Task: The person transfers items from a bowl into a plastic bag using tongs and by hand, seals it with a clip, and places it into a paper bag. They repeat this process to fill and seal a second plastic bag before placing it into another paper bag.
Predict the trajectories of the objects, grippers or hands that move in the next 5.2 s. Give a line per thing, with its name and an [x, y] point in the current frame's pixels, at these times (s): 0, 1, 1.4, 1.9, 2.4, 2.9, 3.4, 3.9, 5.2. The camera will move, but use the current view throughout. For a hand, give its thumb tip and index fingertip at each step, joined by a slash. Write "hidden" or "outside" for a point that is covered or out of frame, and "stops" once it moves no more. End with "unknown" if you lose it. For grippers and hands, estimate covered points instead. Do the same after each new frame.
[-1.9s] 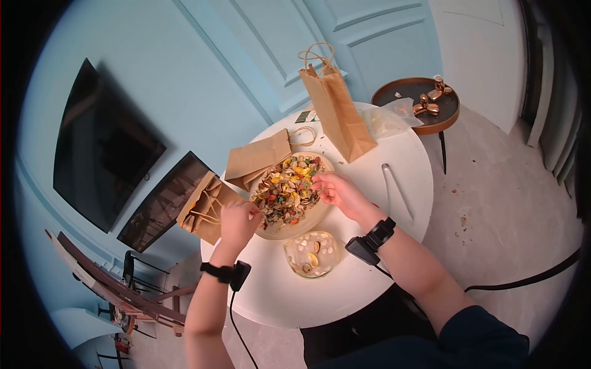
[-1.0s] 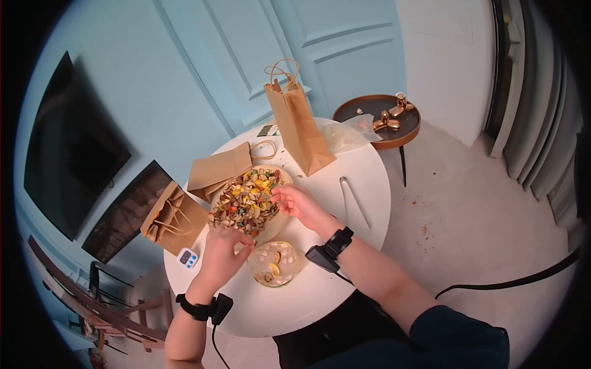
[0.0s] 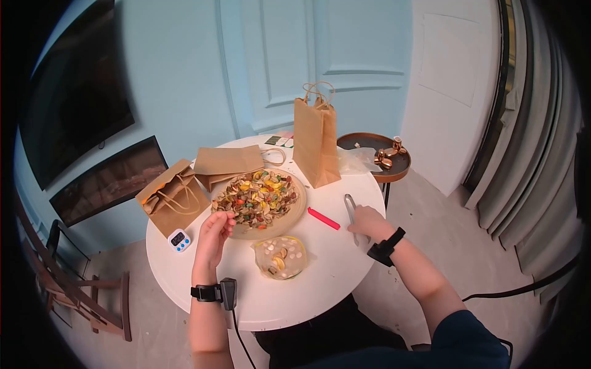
metal tongs: [354, 217] [312, 179] [324, 179] [334, 183] [332, 173] [292, 164] [310, 165] [281, 162] [259, 180]
left hand: [224, 214]/[231, 218] [229, 221]/[234, 226] [215, 220]/[222, 225] [209, 219]/[215, 223] stops
right hand: [350, 227]/[359, 222] [311, 169]/[301, 172] [311, 172]/[306, 171] [335, 167]/[316, 178] [313, 169]/[312, 178] [274, 179]/[287, 166] [275, 187]/[283, 176] [257, 186]/[265, 171] [246, 199]/[253, 185]

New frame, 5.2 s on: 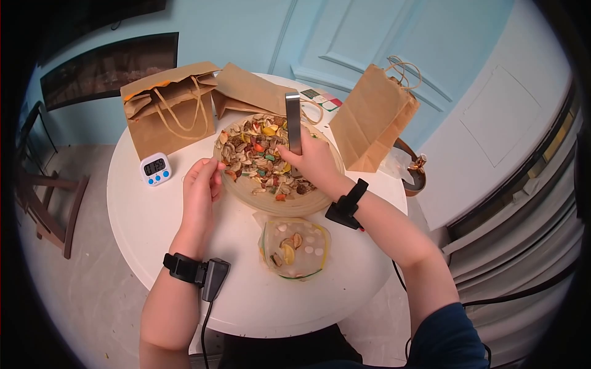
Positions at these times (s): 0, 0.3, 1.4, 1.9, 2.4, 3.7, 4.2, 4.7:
metal tongs: [294, 132] [341, 131] [341, 134] [312, 130] [340, 131] [319, 125] stops
right hand: [277, 150]/[292, 136] [304, 155]/[318, 146] [332, 122]/[328, 144] [308, 125]/[310, 147] [327, 117]/[329, 144] [323, 117]/[321, 136] [302, 125]/[303, 146] [322, 117]/[323, 141]

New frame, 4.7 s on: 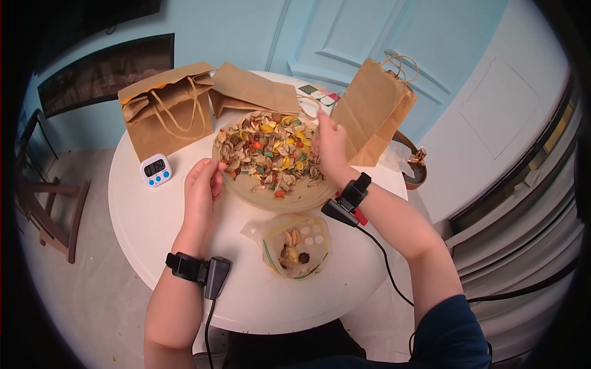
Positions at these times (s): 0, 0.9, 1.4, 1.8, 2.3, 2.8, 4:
metal tongs: [317, 123] [359, 162] [332, 153] [224, 97] [236, 109] [236, 108] [293, 121]
left hand: [214, 159]/[222, 168] [279, 193]/[284, 174] [329, 218]/[332, 171] [228, 98]/[234, 102] [245, 123]/[239, 113] [244, 122]/[239, 115] [298, 136]/[294, 126]
right hand: [318, 113]/[320, 137] [348, 145]/[330, 168] [343, 167]/[346, 155] [398, 139]/[379, 134] [394, 154]/[377, 150] [388, 154]/[374, 151] [386, 154]/[373, 152]

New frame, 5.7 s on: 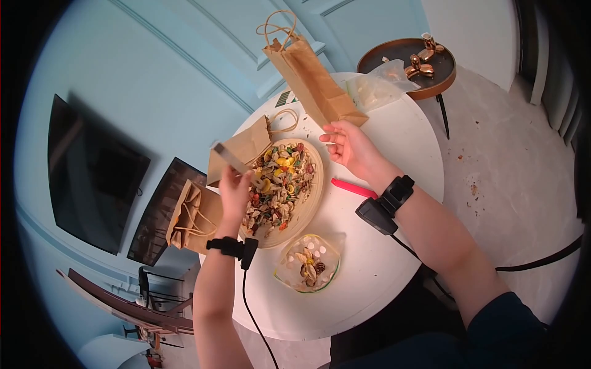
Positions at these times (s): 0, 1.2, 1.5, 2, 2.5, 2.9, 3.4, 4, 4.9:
metal tongs: [237, 164] [236, 161] [213, 176] [240, 168] [231, 169] [237, 234] [216, 192] [254, 157] [224, 176]
left hand: [247, 172]/[239, 163] [246, 168]/[240, 163] [227, 181]/[222, 174] [249, 173]/[241, 165] [241, 171]/[235, 168] [248, 241]/[244, 226] [234, 202]/[227, 186] [263, 163]/[254, 157] [231, 176]/[228, 173]

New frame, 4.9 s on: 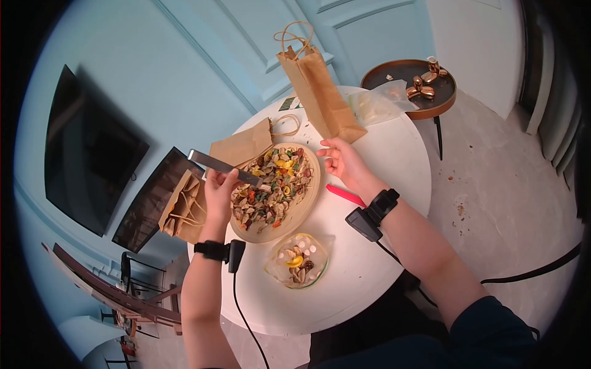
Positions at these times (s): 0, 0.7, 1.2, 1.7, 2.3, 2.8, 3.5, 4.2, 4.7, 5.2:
metal tongs: [227, 170] [218, 178] [245, 163] [213, 171] [203, 237] [217, 244] [213, 240] [214, 237] [208, 254] [224, 238]
left hand: [234, 171]/[231, 167] [229, 183]/[222, 175] [255, 176]/[248, 168] [224, 176]/[220, 168] [217, 247]/[208, 235] [227, 251]/[217, 238] [222, 244]/[212, 233] [225, 237]/[219, 233] [213, 253]/[208, 244] [241, 246]/[228, 233]

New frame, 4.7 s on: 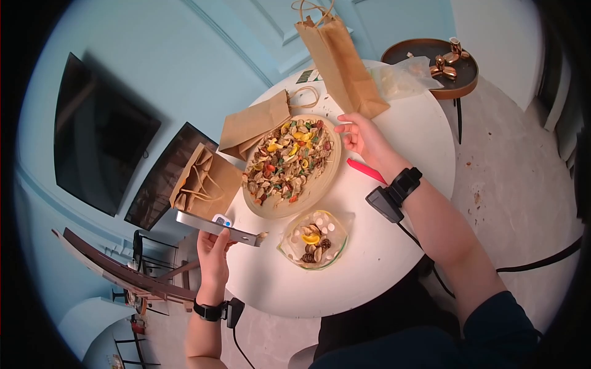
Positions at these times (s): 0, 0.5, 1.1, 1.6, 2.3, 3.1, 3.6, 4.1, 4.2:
metal tongs: [220, 231] [237, 213] [268, 179] [287, 171] [241, 175] [253, 170] [252, 203] [254, 170] [256, 164]
left hand: [225, 229]/[220, 220] [255, 223]/[242, 208] [260, 178]/[270, 169] [296, 170]/[288, 167] [255, 172]/[242, 164] [260, 176]/[251, 172] [256, 206]/[252, 207] [262, 177]/[248, 172] [264, 170]/[251, 169]
right hand: [344, 116]/[339, 121] [344, 115]/[339, 119] [310, 178]/[297, 171] [306, 171]/[299, 169] [341, 114]/[330, 120] [340, 118]/[335, 123] stops

